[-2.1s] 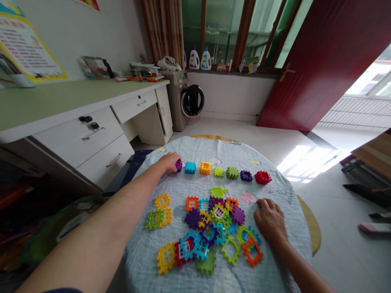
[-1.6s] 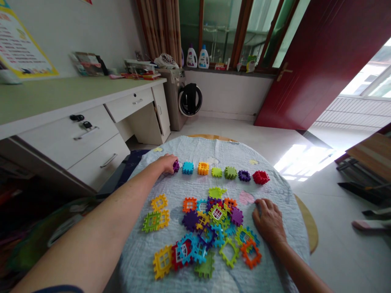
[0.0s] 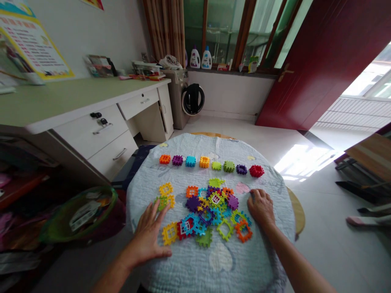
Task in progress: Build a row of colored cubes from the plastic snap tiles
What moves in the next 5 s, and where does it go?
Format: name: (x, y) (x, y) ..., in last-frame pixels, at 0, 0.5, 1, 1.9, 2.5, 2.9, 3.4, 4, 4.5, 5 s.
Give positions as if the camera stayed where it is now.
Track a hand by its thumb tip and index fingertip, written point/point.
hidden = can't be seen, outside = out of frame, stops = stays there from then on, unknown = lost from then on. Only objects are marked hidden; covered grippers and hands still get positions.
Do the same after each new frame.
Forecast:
dark purple solid tile: (193, 203) (193, 203) (193, 203) (191, 204) (191, 202) (191, 203) (190, 205) (236, 182) (239, 187) (241, 167)
yellow frame tile: (170, 234) (174, 215) hidden hidden hidden hidden hidden hidden hidden hidden
red tile with white window: (183, 230) (183, 221) (180, 219) (174, 217) stops
blue arch frame tile: (189, 224) (189, 224) (190, 221) (178, 198) stops
left hand: (167, 247)/(167, 205) (168, 205)/(169, 194) (190, 235)/(192, 215) (162, 206)/(171, 192) (164, 201)/(168, 194) stops
right hand: (252, 197)/(251, 193) (252, 197)/(251, 193) (206, 232)/(197, 211) (197, 200)/(191, 197) (189, 207)/(184, 196) (193, 211)/(184, 199) (196, 210)/(185, 202) (234, 188)/(233, 178) (240, 194)/(238, 183) (245, 172)/(241, 163)

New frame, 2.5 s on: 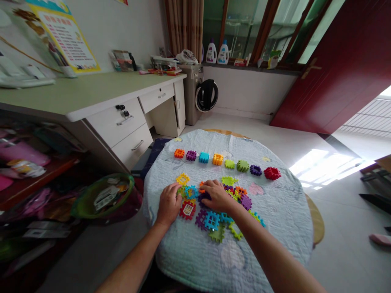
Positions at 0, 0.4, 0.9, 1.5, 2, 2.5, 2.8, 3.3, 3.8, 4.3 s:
dark purple solid tile: (204, 198) (204, 198) (203, 200) (250, 183) (252, 188) (256, 168) stops
left hand: (179, 194)/(182, 187) (179, 193)/(182, 187) (179, 194)/(182, 188) (180, 192)/(182, 188) (181, 193)/(182, 188) (181, 193)/(181, 188) (181, 193)/(181, 188) (181, 193)/(181, 188) (185, 196)/(185, 188) (187, 195)/(184, 189)
right hand: (203, 202)/(198, 191) (206, 207)/(198, 194) (209, 206)/(199, 197) (248, 189)/(247, 178) (253, 195)/(251, 184) (260, 174)/(256, 164) (258, 173)/(254, 164) (259, 172)/(258, 164) (258, 199)/(256, 194) (258, 199)/(256, 194)

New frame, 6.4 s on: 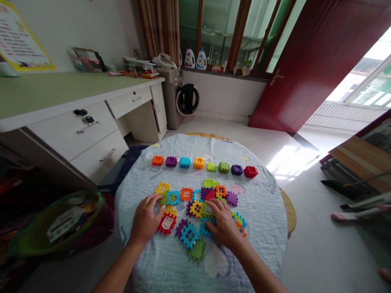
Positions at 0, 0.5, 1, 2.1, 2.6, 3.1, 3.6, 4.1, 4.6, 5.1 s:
orange frame tile: (241, 230) (241, 230) (241, 230) (241, 230) (241, 230) (241, 230) (240, 232) (239, 222) (234, 221) (225, 190)
green tile with white window: hidden hidden (224, 206) (220, 221) (238, 215) (248, 208) stops
blue window tile: (207, 229) (209, 237) stops
right hand: (208, 223)/(204, 204) (216, 214)/(215, 209) (227, 206)/(227, 207) (226, 230)/(219, 211) (242, 225)/(236, 207) (247, 213)/(247, 201) (237, 238)/(239, 225) (235, 225)/(236, 211) (234, 226)/(232, 212) (226, 198)/(221, 187)

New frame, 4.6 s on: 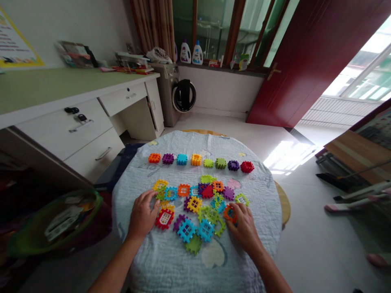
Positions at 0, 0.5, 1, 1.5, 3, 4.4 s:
orange window tile: (218, 187) (218, 187) (218, 185) (222, 180) (189, 178) (185, 174)
orange frame tile: (230, 214) (221, 185) (220, 184) (218, 185) hidden hidden
left hand: (158, 200)/(158, 194) (158, 200)/(157, 193) (158, 200)/(158, 194) (158, 201)/(158, 194) (170, 187)/(172, 178) (183, 180)/(184, 172)
right hand: (231, 219)/(228, 206) (223, 193)/(218, 182) (219, 191)/(217, 180) (221, 187)/(218, 176) (209, 179)/(209, 169) (230, 182)/(227, 181)

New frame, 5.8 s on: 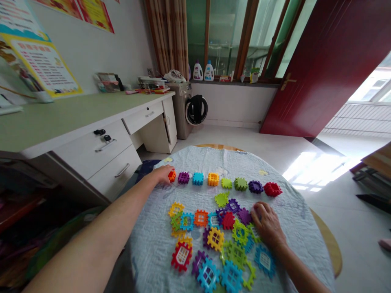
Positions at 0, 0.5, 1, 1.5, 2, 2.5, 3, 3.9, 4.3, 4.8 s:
left hand: (167, 183)/(173, 173) (171, 182)/(175, 164) (181, 224)/(186, 212) (197, 226)/(199, 213) (200, 220)/(200, 209) (179, 215)/(175, 206) stops
right hand: (252, 211)/(253, 209) (253, 211)/(253, 209) (253, 211)/(252, 205) (259, 209)/(254, 206) (260, 211)/(252, 206) (261, 212)/(254, 208) (251, 221)/(248, 215) (275, 231)/(262, 207) (273, 230)/(262, 211) (269, 236)/(256, 217)

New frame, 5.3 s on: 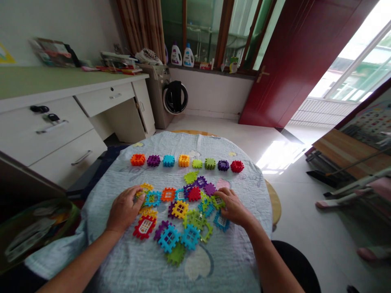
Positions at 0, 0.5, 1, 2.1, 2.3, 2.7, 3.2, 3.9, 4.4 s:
green tile with white window: (218, 201) (221, 201) (197, 163) stops
green frame tile: (219, 199) (221, 199) (196, 162) stops
right hand: (224, 210)/(213, 196) (224, 206)/(217, 193) (198, 168)/(196, 157) (215, 192)/(210, 186) (212, 195)/(207, 191) (196, 201)/(192, 185) (197, 195)/(198, 188) (202, 193)/(200, 187) (191, 202)/(189, 193)

